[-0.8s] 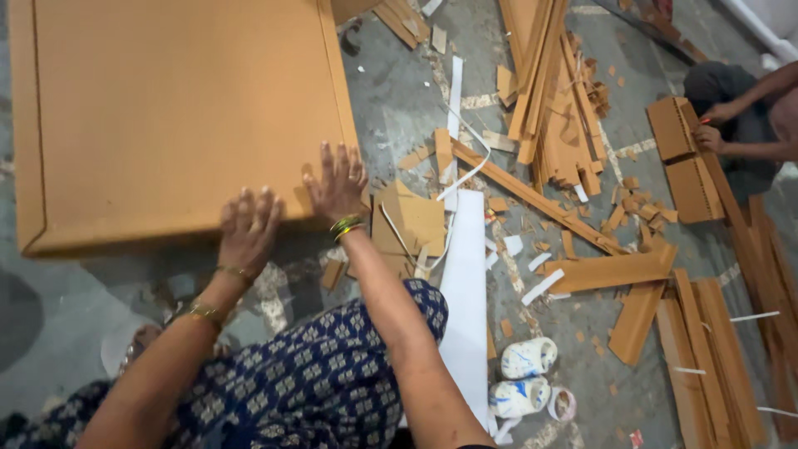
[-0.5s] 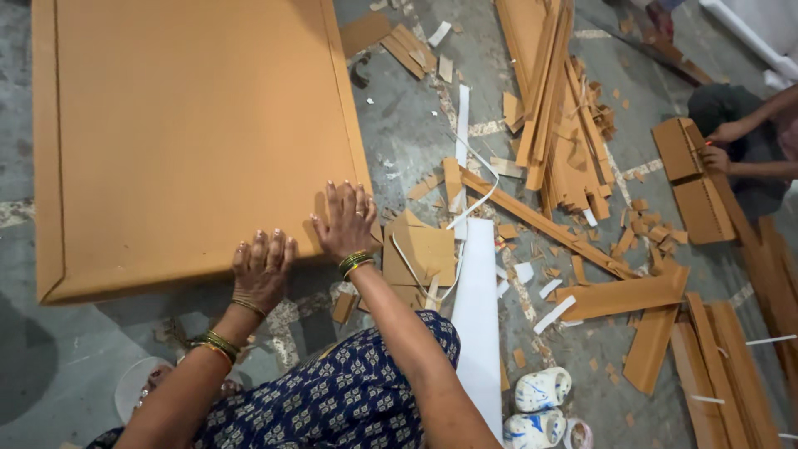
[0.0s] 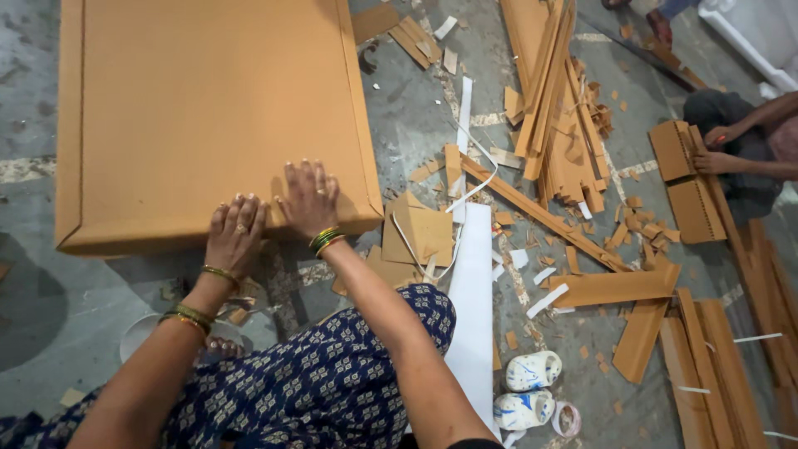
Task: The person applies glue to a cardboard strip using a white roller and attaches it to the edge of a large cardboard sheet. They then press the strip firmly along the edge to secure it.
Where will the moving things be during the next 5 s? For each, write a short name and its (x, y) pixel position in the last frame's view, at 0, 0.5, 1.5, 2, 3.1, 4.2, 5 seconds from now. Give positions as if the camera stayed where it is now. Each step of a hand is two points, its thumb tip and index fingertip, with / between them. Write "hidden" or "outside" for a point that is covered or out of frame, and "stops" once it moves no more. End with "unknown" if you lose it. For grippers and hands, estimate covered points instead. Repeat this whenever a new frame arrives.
left hand: (264, 236)/(264, 205) (271, 252)/(268, 222) (199, 250)/(198, 219) (199, 273)/(194, 239) (108, 294)/(40, 253) (57, 264)/(58, 246) (103, 217)/(45, 219)
right hand: (281, 199)/(293, 163) (288, 208)/(293, 179) (283, 199)/(286, 174) (284, 209)/(286, 185) (283, 200)/(285, 174) (288, 207)/(297, 184) (341, 190)/(352, 172)

